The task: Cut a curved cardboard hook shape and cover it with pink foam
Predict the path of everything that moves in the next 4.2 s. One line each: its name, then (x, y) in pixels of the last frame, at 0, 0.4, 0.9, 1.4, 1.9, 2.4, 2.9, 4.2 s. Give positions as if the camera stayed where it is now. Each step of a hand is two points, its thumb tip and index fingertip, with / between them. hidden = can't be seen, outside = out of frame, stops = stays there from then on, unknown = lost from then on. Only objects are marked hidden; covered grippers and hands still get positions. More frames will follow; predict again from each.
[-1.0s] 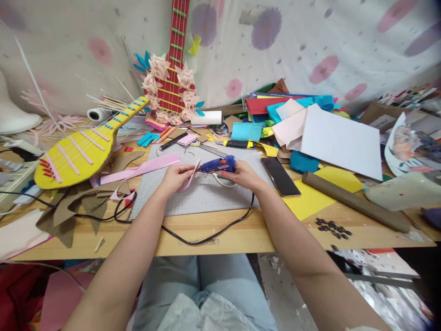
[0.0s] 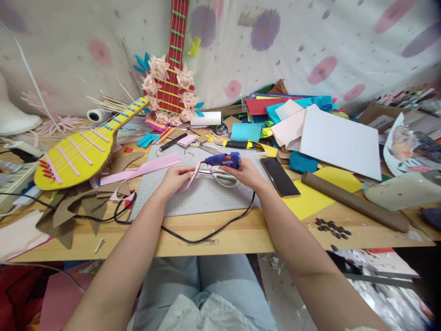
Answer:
blue hot glue gun: (226, 160) (226, 160) (224, 163) (222, 164) (222, 165) (219, 170) (252, 146) (250, 153)
left hand: (196, 172)/(198, 168) (195, 172)/(198, 168) (195, 172)/(197, 167) (196, 172)/(198, 168) (195, 172)/(198, 168) (195, 172)/(198, 168) (193, 170)/(194, 166) (195, 169)/(193, 159)
right hand: (221, 167)/(220, 164) (222, 168)/(220, 163) (220, 171)/(218, 167) (219, 173)/(217, 169) (219, 174)/(217, 170) (216, 180)/(217, 179) (244, 153)/(243, 158) (195, 154)/(200, 162)

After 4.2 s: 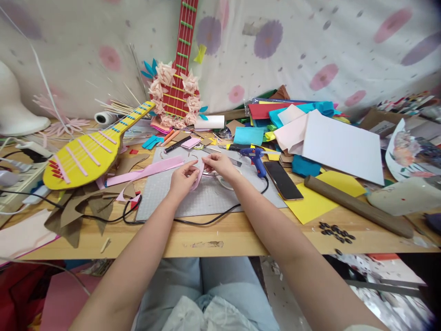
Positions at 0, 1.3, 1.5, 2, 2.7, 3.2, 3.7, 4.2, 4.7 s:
curved cardboard hook with pink foam backing: (199, 174) (203, 173) (204, 170) (204, 171) (204, 171) (203, 169) (205, 168) (206, 164) (202, 173)
left hand: (200, 171)/(198, 161) (201, 174)/(202, 165) (204, 176)/(205, 170) (206, 175)/(205, 177) (205, 174)/(204, 170) (204, 174)/(200, 165) (205, 177)/(201, 162) (208, 178)/(203, 155) (191, 163)/(189, 169)
right hand: (200, 156)/(205, 164) (204, 163)/(208, 161) (202, 165)/(206, 162) (201, 163)/(206, 164) (201, 164)/(208, 159) (202, 168)/(207, 161) (202, 169)/(208, 161) (204, 166)/(211, 160) (207, 163)/(214, 159)

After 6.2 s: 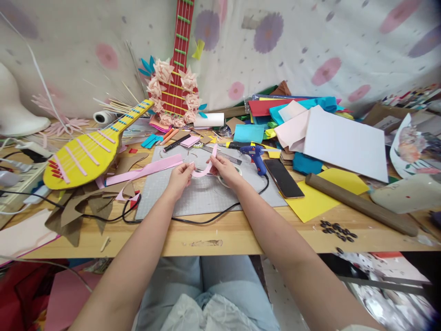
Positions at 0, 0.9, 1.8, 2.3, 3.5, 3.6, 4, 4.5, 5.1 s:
curved cardboard hook with pink foam backing: (204, 172) (190, 162) (209, 169) (219, 171) (215, 178) (215, 178) (215, 178) (207, 186) (217, 173)
long pink foam sheet: (145, 169) (145, 169) (145, 169) (144, 170) (171, 164) (171, 164) (173, 169) (173, 171) (181, 175)
left hand: (196, 164)/(195, 170) (185, 164)/(183, 172) (192, 167)/(196, 171) (165, 168)/(158, 160) (172, 168)/(169, 160) (174, 168)/(170, 161) (175, 168)/(174, 159) (177, 166)/(182, 156) (185, 167)/(184, 168)
right hand: (209, 157)/(208, 163) (218, 150)/(221, 162) (213, 155)/(214, 158) (224, 147)/(227, 154) (211, 159)/(215, 161) (211, 160)/(215, 161) (211, 159)/(215, 160) (201, 172)/(206, 172) (221, 157)/(223, 158)

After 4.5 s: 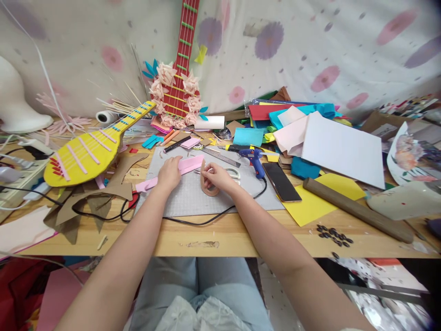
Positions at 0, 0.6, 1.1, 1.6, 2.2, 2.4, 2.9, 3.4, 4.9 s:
curved cardboard hook with pink foam backing: (205, 188) (215, 174) (209, 171) (199, 178) (195, 181) (194, 184) (189, 182) (193, 175) (197, 162)
long pink foam sheet: (172, 172) (180, 176) (183, 188) (192, 185) (202, 182) (201, 182) (200, 182) (202, 192) (202, 186)
left hand: (177, 166)/(182, 157) (184, 168)/(183, 169) (190, 175)/(188, 174) unknown
right hand: (200, 173)/(204, 173) (220, 159)/(222, 160) (210, 160)/(215, 157) (197, 173)/(201, 169) (203, 166)/(210, 160) (201, 168)/(205, 165) (199, 176)/(201, 174) (202, 167)/(201, 165) (202, 168)/(212, 155)

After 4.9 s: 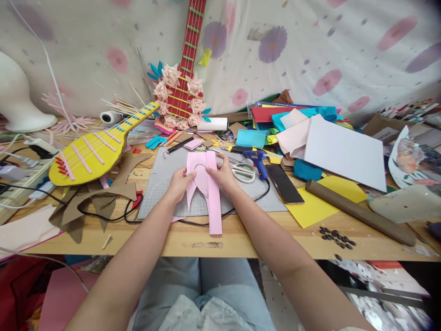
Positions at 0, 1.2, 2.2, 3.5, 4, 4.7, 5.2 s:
blue hot glue gun: (256, 159) (256, 159) (256, 159) (256, 159) (260, 156) (265, 145) (253, 149)
curved cardboard hook with pink foam backing: (201, 163) (200, 162) (201, 161) (181, 179) (175, 169) (184, 173) (192, 175)
left hand: (199, 172)/(197, 169) (197, 172)/(195, 168) (200, 173)/(198, 168) (183, 163)/(180, 160) (178, 158)/(178, 155) (187, 162)/(186, 159) (188, 163)/(185, 165)
right hand: (206, 169)/(215, 156) (206, 173)/(214, 155) (206, 165)/(215, 153) (208, 165)/(214, 153) (253, 167)/(266, 166) (254, 153)/(258, 152) (246, 156)/(250, 155)

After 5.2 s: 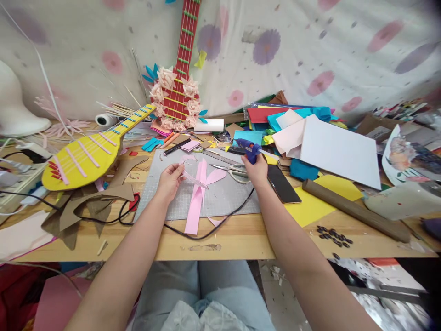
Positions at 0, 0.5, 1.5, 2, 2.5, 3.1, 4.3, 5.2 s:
blue hot glue gun: (249, 150) (254, 155) (253, 159) (253, 159) (253, 159) (253, 159) (256, 153) (208, 178)
curved cardboard hook with pink foam backing: (189, 177) (187, 174) (192, 174) (195, 176) (191, 178) (184, 170) stops
right hand: (243, 157)/(247, 156) (249, 162)/(253, 160) (196, 175)/(197, 179) (206, 165)/(211, 180) (193, 180)/(195, 181) (230, 171)/(230, 167) (248, 159)/(252, 161) (205, 187)/(207, 188)

